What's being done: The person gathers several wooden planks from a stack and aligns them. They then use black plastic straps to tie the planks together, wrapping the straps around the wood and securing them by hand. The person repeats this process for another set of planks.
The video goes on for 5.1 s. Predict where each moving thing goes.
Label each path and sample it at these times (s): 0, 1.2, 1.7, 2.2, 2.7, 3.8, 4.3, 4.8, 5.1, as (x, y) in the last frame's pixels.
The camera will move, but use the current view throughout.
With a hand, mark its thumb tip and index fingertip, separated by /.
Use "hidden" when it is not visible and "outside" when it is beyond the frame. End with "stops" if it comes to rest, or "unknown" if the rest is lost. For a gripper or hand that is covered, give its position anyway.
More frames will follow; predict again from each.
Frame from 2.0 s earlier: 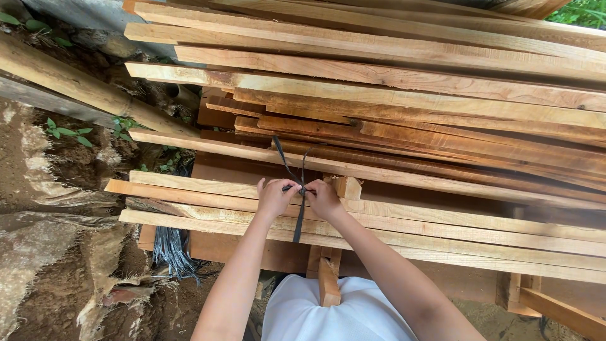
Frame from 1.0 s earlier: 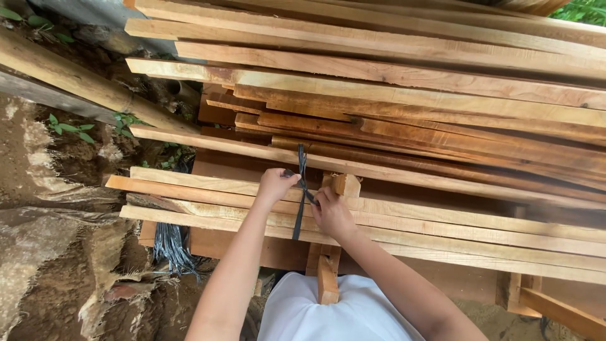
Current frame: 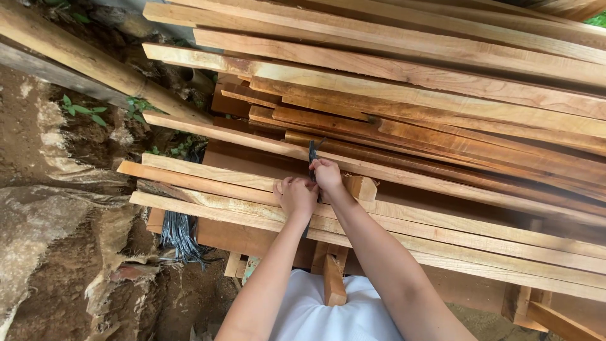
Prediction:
black plastic strap: (312, 172) (319, 187) (323, 189) (323, 189) (324, 181) (324, 182) (318, 192) stops
left hand: (319, 185)/(315, 187) (322, 175)/(320, 179) (324, 171)/(327, 181) (324, 170)/(324, 176) (320, 174)/(317, 177) (317, 195)/(315, 183) (314, 234)/(309, 205) (313, 231)/(306, 203) (290, 242)/(293, 234)
right hand: (314, 161)/(308, 167) (325, 193)/(325, 191) (332, 193)/(325, 194) (327, 205)/(329, 198) (330, 161)/(322, 169) (314, 186)/(326, 165) (313, 232)/(323, 195) (314, 227)/(322, 192) (313, 216)/(316, 203)

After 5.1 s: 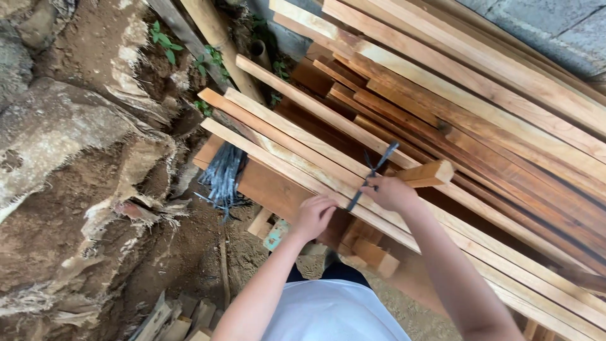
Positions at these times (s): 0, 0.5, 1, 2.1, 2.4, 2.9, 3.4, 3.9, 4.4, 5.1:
black plastic strap: hidden hidden hidden (267, 176) (267, 177) (257, 184) (243, 178) (243, 175) (247, 176) (371, 184)
left hand: (333, 209)/(337, 204) (227, 186)/(236, 175) (229, 180)/(235, 174) (238, 180)/(238, 170) (239, 182)/(238, 172) (243, 182)/(241, 177) (236, 176)/(238, 174) (241, 185)/(237, 171) (243, 190)/(240, 176) (347, 216)/(353, 208)
right hand: (361, 192)/(364, 185) (241, 186)/(246, 179) (247, 172)/(250, 176) (269, 183)/(269, 188) (264, 182)/(273, 181) (258, 175)/(263, 177) (242, 170)/(247, 172) (241, 170)/(246, 169) (253, 160)/(252, 170) (405, 225)/(395, 229)

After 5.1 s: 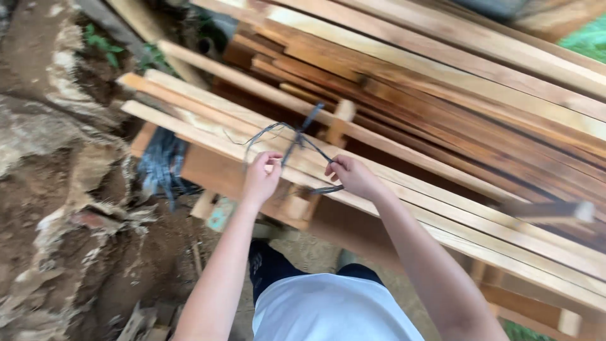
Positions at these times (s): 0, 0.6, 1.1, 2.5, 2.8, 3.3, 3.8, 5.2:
black plastic strap: (295, 133) (463, 184) (443, 191) (394, 255) (404, 253) hidden hidden (450, 192)
left hand: (277, 165)/(282, 158) (424, 245)/(429, 202) (417, 242)/(436, 207) (417, 284)/(406, 289) (420, 255)/(418, 262) (436, 193)/(411, 193) (419, 207)/(406, 210) (467, 179)/(474, 177)
right hand: (333, 168)/(326, 174) (469, 224)/(466, 221) (459, 224)/(459, 222) (389, 257)/(384, 263) (389, 247)/(382, 245) (403, 237)/(400, 240) (413, 237)/(409, 242) (422, 257)/(417, 260)

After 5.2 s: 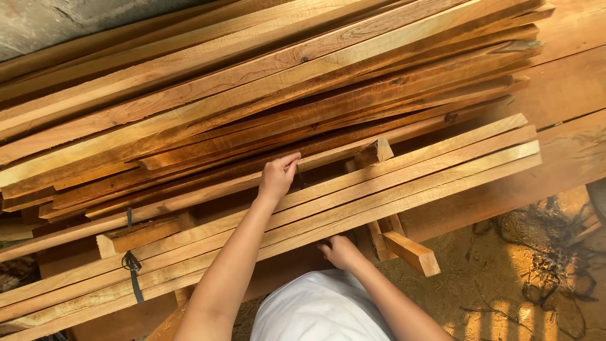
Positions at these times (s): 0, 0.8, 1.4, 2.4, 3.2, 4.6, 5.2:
black plastic strap: (301, 178) (300, 180) (304, 174) (316, 194) (321, 185) (297, 162) (333, 214)
left hand: (296, 164)/(302, 156) (293, 200)/(298, 195) (313, 181)/(310, 189) (319, 170)/(322, 185) (317, 188)/(316, 196) (297, 173)/(299, 182) (295, 171)/(299, 186)
right hand: (322, 249)/(325, 248) (322, 236)/(320, 236) (322, 230)/(318, 231) (311, 201)/(315, 191) (315, 186)/(310, 189) (320, 234)/(317, 230) (323, 188)/(322, 187)

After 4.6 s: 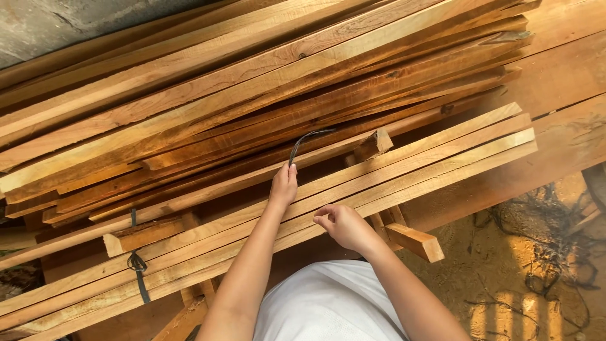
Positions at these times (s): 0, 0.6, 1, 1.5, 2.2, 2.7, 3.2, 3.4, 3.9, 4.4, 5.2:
black plastic strap: (294, 156) (331, 205) (312, 197) (301, 176) (314, 209) (331, 170) (349, 178) (350, 169) (339, 188) (339, 172) (327, 180)
left hand: (294, 167)/(297, 176) (292, 165)/(297, 180) (305, 166)/(311, 176) (292, 163)/(301, 173) (311, 157)/(318, 163) (321, 140)/(328, 153) (313, 154)/(320, 166) (317, 140)/(325, 153) (327, 152)/(334, 162) (317, 146)/(327, 155) (321, 163)/(328, 172)
right hand: (319, 224)/(316, 221) (319, 178)/(319, 177) (291, 145)/(293, 145) (301, 189)/(301, 185) (345, 228)/(341, 229) (356, 173)/(345, 173) (355, 192)/(346, 194) (352, 174)/(341, 175) (327, 132)/(328, 130) (345, 182)/(334, 184) (330, 170)/(339, 161)

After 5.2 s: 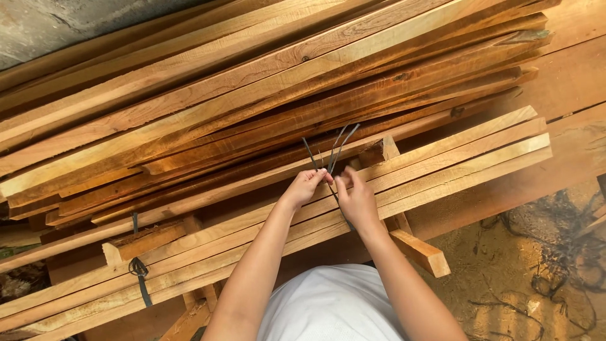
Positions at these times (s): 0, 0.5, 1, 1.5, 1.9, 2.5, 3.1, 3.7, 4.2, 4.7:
black plastic strap: (332, 189) (328, 172) (338, 167) (331, 169) (327, 169) (331, 170) (330, 168) (336, 168) (345, 172) (329, 176)
left hand: (326, 170)/(333, 180) (318, 169)/(317, 173) (315, 171)/(318, 171) (336, 160)/(330, 171) (320, 165)/(316, 168) (327, 161)/(332, 162) (326, 164)/(330, 164) (331, 176)/(334, 174) (331, 169)/(336, 171) (326, 167)/(330, 170)
right hand: (336, 179)/(345, 169) (339, 173)/(332, 174) (346, 164)/(338, 165) (327, 180)/(331, 184) (332, 168)/(331, 181) (332, 163)/(328, 167) (333, 163)/(330, 171) (339, 166)/(338, 161) (342, 149)/(341, 147) (334, 159)/(332, 159)

